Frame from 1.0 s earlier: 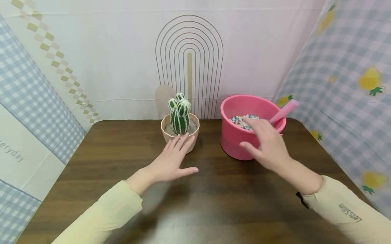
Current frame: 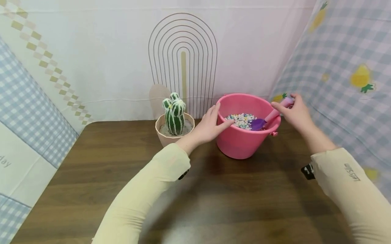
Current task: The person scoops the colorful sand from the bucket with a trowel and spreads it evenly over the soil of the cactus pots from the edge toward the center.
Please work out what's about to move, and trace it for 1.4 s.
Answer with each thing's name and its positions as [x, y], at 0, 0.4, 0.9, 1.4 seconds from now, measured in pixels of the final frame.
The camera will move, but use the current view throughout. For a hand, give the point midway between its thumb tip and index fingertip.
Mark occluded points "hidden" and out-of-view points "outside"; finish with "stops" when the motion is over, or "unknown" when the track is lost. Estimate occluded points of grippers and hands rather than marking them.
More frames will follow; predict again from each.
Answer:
purple trowel with pink handle: [267, 120] [268, 119] [265, 116] [268, 109]
right hand: [284, 97] [278, 100] [271, 103] [271, 99]

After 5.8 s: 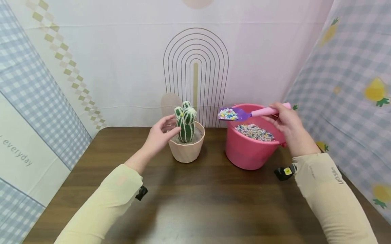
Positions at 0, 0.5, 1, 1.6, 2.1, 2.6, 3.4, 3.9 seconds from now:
purple trowel with pink handle: [254, 113] [244, 115] [234, 117] [225, 119] [225, 117] [227, 115] [249, 109] [275, 105]
left hand: [179, 122] [170, 126] [173, 132] [174, 132] [173, 132] [174, 132] [171, 127] [191, 129]
right hand: [272, 103] [260, 104] [249, 106] [232, 108] [234, 106] [237, 103] [263, 98] [290, 93]

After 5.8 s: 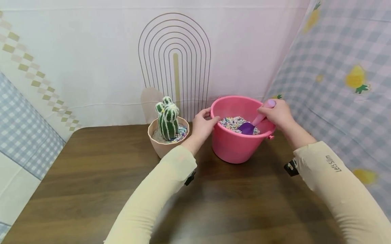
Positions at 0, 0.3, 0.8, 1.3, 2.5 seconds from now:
purple trowel with pink handle: [256, 121] [249, 122] [247, 119] [249, 112] [256, 111]
right hand: [262, 111] [254, 111] [257, 106] [263, 101] [273, 101]

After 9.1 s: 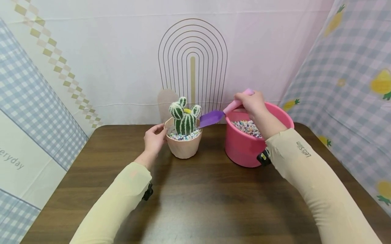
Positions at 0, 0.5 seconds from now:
purple trowel with pink handle: [227, 110] [235, 109]
right hand: [239, 97] [247, 96]

